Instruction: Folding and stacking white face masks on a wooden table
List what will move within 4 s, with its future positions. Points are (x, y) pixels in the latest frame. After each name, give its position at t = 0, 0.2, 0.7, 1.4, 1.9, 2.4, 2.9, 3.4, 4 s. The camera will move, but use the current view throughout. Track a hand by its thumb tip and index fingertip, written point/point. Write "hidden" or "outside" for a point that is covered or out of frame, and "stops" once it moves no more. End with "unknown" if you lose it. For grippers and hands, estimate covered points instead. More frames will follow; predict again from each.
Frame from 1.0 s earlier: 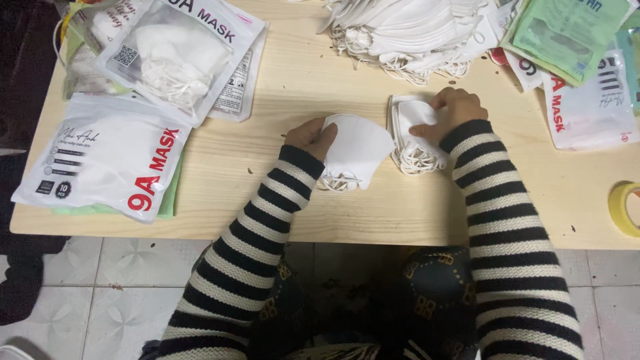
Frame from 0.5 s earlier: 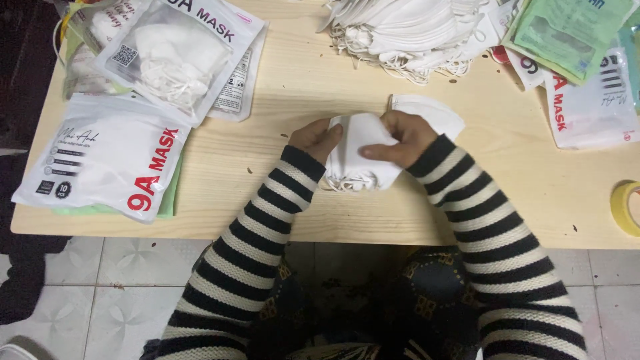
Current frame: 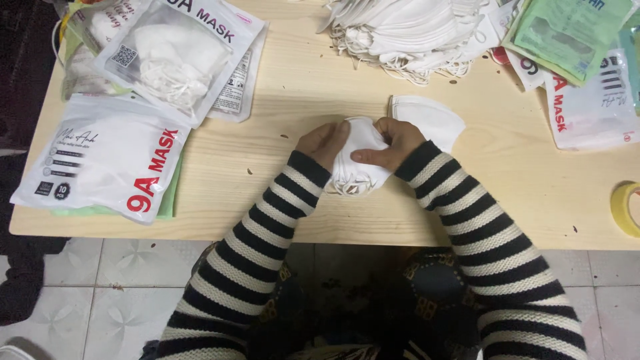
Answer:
stack of folded white masks: (352, 162) (353, 162) (357, 153) (349, 152) (350, 151) (344, 151) (347, 127) (334, 138) (339, 137)
folded white face mask: (430, 121) (430, 121) (430, 121) (418, 125) (416, 126) (369, 131) (349, 117) (340, 129) (350, 124)
left hand: (352, 127)/(352, 128) (349, 129)/(346, 130) (339, 126)/(339, 126) (333, 129)/(330, 117) (330, 129)/(325, 98) (328, 112)/(323, 108) (324, 104)/(320, 101) (309, 114)/(307, 117) (311, 110)/(295, 91)
right hand: (356, 156)/(373, 141) (354, 158)/(372, 142) (417, 126)/(441, 94) (418, 127)/(440, 106) (424, 120)/(438, 111) (377, 125)/(386, 116) (409, 94)/(409, 85) (405, 107)/(413, 83) (404, 128)/(421, 103)

